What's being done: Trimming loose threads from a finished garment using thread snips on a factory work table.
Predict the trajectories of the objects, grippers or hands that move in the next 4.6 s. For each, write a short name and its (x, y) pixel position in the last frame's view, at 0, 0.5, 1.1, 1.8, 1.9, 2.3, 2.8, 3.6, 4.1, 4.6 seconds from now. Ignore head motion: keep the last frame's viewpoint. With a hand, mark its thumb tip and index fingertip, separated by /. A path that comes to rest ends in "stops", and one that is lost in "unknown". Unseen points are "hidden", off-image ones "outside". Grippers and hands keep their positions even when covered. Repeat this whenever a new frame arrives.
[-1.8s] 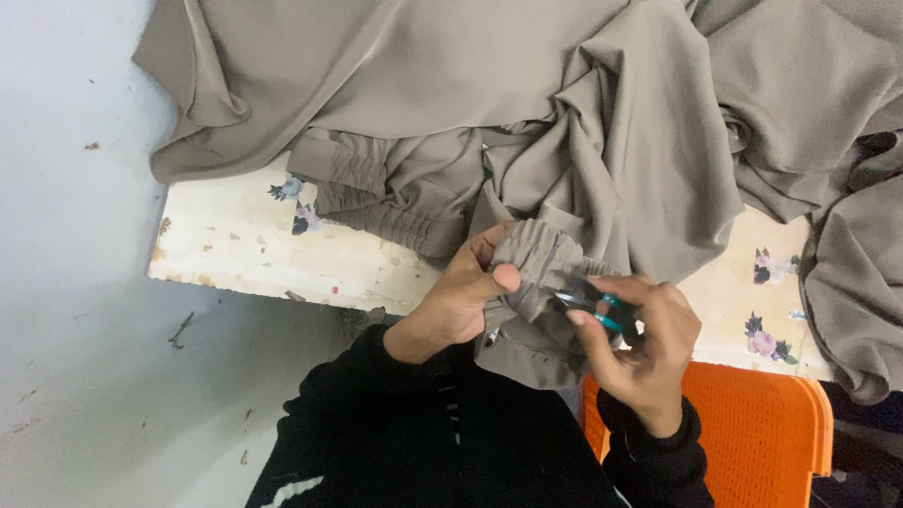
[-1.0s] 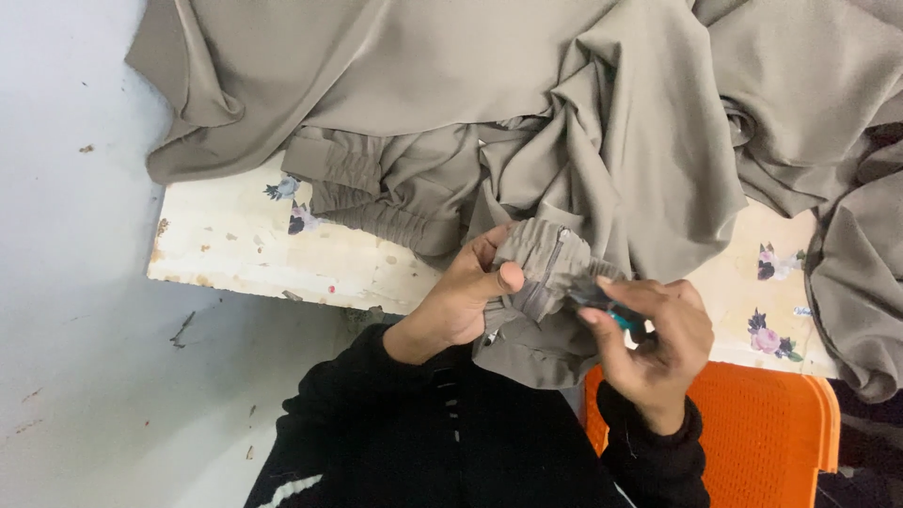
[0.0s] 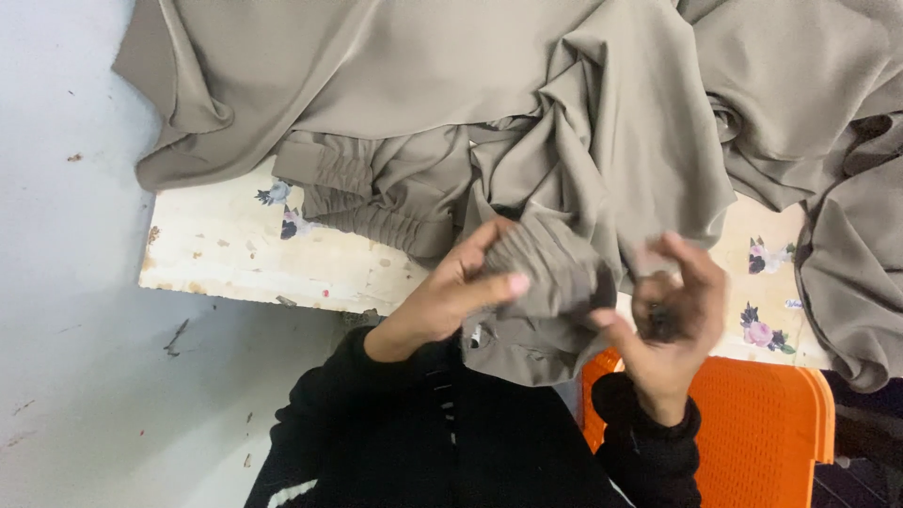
teal and black thread snips: (659, 322) (811, 287) (697, 289) (596, 276) (588, 276) (584, 276) (631, 282) (598, 297) (593, 312) (585, 314)
taupe elastic-waist trousers: (590, 198) (615, 192) (606, 194) (600, 191) (602, 191) (603, 190) (598, 190) (585, 200) (585, 209) (585, 208)
left hand: (527, 285)/(536, 239) (471, 247)/(492, 243) (487, 225)/(481, 199) (496, 214)/(484, 218) (498, 212)/(485, 217) (499, 210)/(485, 216) (481, 211)/(473, 200) (488, 273)/(444, 241) (494, 283)/(449, 249) (500, 286)/(457, 246)
right hand: (599, 303)/(676, 236) (769, 251)/(797, 253) (663, 250)/(669, 256) (617, 263)/(600, 270) (619, 268)/(595, 272) (594, 263)/(592, 270) (616, 277)/(635, 270) (567, 293)/(598, 285) (566, 305)/(593, 305) (558, 304)/(580, 305)

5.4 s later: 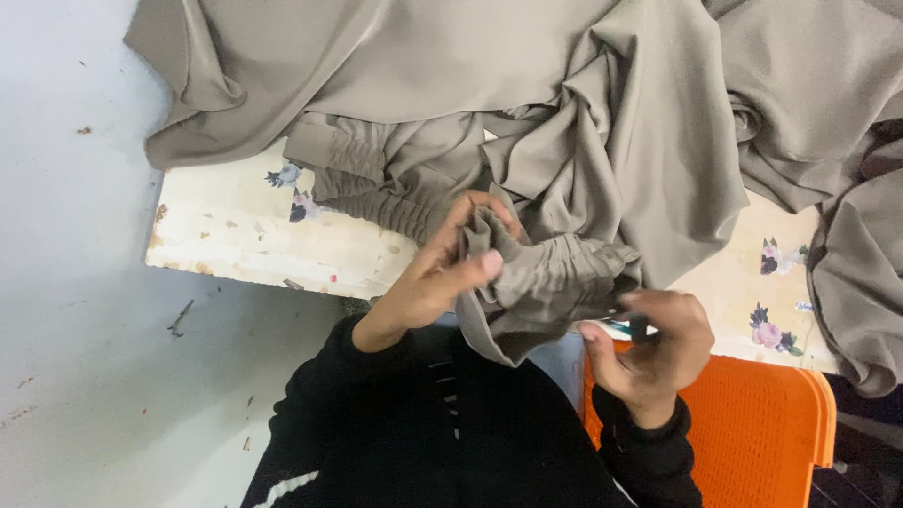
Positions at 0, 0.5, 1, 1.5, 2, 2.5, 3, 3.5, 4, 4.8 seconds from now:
teal and black thread snips: (621, 325) (644, 309) (641, 298) (628, 296) (603, 283) (600, 301) (587, 311) (598, 362) (596, 321) (573, 310)
left hand: (505, 258)/(509, 216) (536, 265)/(570, 218) (547, 290)/(559, 268) (549, 278)/(549, 264) (553, 282)/(553, 270) (552, 273)/(559, 261) (556, 297)/(568, 288) (549, 285)/(545, 277) (531, 272)/(519, 271) (537, 281)/(535, 270)
right hand: (583, 318)/(626, 299) (575, 325)/(641, 251) (579, 285)/(593, 276) (585, 288)/(607, 266) (580, 275)/(599, 263) (575, 293)/(597, 273) (567, 309)/(581, 297) (575, 341)/(571, 324) (573, 317)/(602, 299) (562, 309)/(572, 294)

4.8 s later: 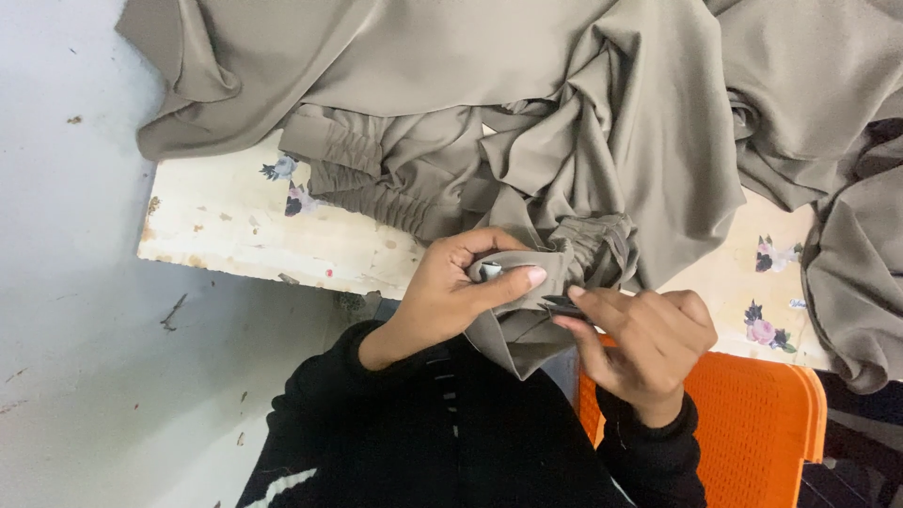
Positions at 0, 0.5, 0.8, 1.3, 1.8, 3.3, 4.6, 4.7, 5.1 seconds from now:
teal and black thread snips: (570, 308) (614, 331) (657, 390) (592, 334) (581, 341) (612, 338) (591, 291) (596, 291) (587, 292)
left hand: (534, 278)/(533, 267) (535, 250)/(566, 230) (500, 226)/(532, 183) (535, 278)/(546, 192) (541, 284)/(544, 186) (538, 285)/(539, 182) (531, 286)/(526, 180) stops
right hand: (559, 306)/(570, 291) (571, 335)/(597, 306) (627, 392)/(613, 371) (565, 350)/(566, 290) (572, 293)/(561, 285) (572, 317)/(597, 289) (579, 281)/(585, 282) (580, 283)/(589, 283) (574, 284)/(582, 285)

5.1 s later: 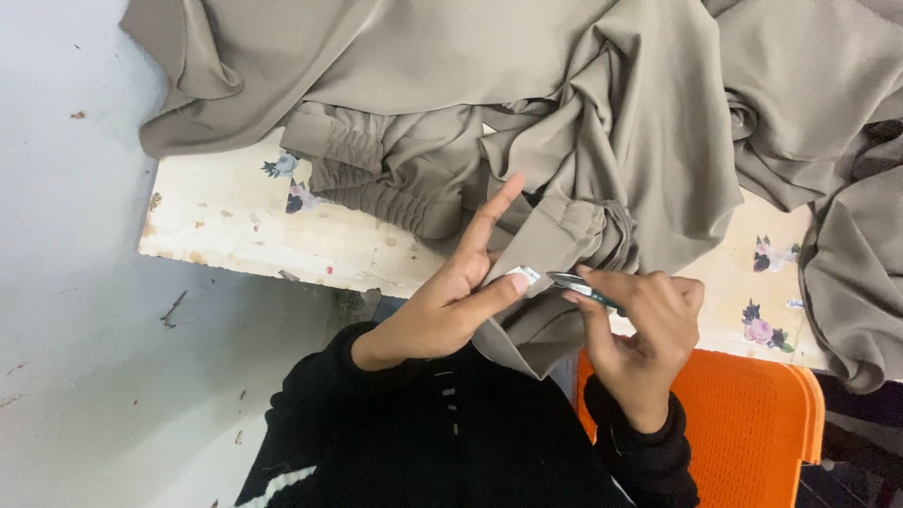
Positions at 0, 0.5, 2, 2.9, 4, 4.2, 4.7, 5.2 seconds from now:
teal and black thread snips: (586, 289) (644, 394) (556, 284) (619, 285) (585, 290) (589, 286) (592, 279) (587, 273)
taupe elastic-waist trousers: (604, 192) (609, 197) (590, 184) (614, 180) (608, 170) stops
left hand: (527, 279)/(524, 174) (523, 267)/(510, 163) (508, 257)/(467, 279) (507, 268)/(554, 228) (495, 306)/(519, 295) (496, 307)/(521, 299) (488, 329)/(517, 308) (491, 316)/(520, 322)
right hand: (573, 281)/(581, 282) (609, 363)/(592, 364) (566, 283)/(578, 277) (591, 274)/(589, 258) (567, 301)/(573, 283) (573, 294)/(576, 279) (578, 289)/(584, 273) (563, 281)/(565, 273)

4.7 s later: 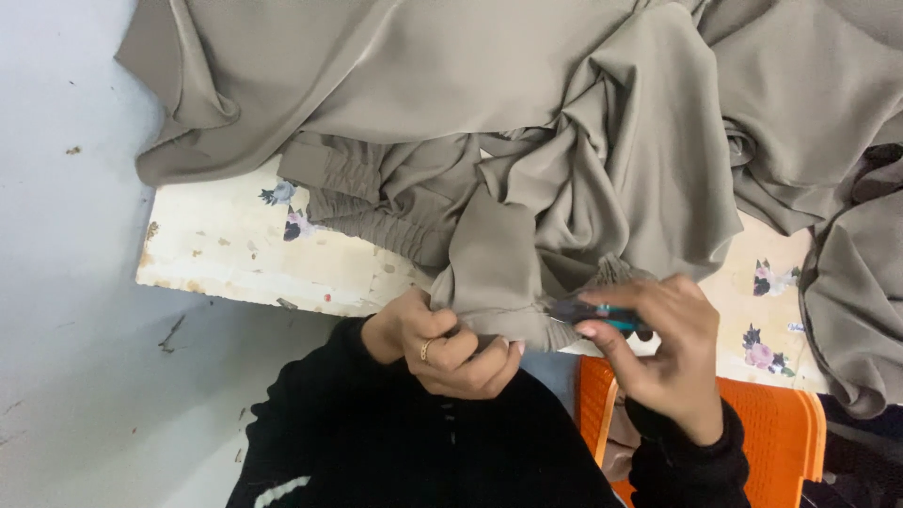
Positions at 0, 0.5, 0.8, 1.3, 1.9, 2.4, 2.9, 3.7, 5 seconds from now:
teal and black thread snips: (593, 315) (588, 312) (604, 343) (746, 267) (589, 311) (668, 344) (619, 308) (624, 307) (564, 327)
left hand: (488, 368)/(518, 345) (492, 356)/(521, 359) (520, 311)/(524, 311) (472, 226)/(517, 226) (521, 262)/(546, 247) (531, 274)/(566, 268) (528, 284)/(522, 256) (526, 291)/(496, 244) (520, 284)/(532, 257)
right hand: (579, 326)/(584, 308) (564, 319)/(566, 310) (568, 341)/(572, 317) (687, 249)/(681, 262) (599, 313)/(612, 299) (620, 301)/(595, 303) (595, 316)/(630, 293) (599, 314)/(625, 296) (563, 331)/(584, 325)

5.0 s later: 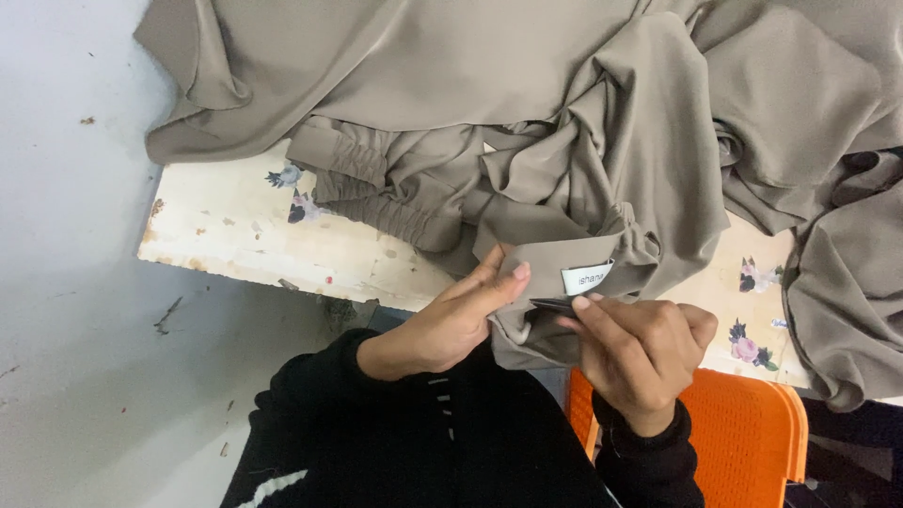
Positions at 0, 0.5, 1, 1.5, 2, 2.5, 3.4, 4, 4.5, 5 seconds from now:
teal and black thread snips: (560, 305) (550, 311) (582, 311) (663, 305) (658, 283) (611, 291) (579, 296) (745, 291) (711, 206) (658, 269)
left hand: (519, 265)/(529, 246) (527, 267)/(556, 255) (519, 258)/(504, 250) (533, 303)/(537, 228) (548, 291)/(551, 281) (552, 284)/(555, 285) (550, 296)/(554, 275) (499, 287)/(524, 255) (503, 269)/(523, 247) (492, 250)/(487, 244)
right hand: (560, 309)/(579, 302) (551, 315)/(571, 303) (580, 317)/(609, 299) (617, 264)/(612, 275) (617, 249)/(641, 244) (589, 285)/(619, 280) (570, 297)/(605, 295) (732, 288)/(745, 226) (716, 184)/(704, 178) (612, 233)/(618, 233)

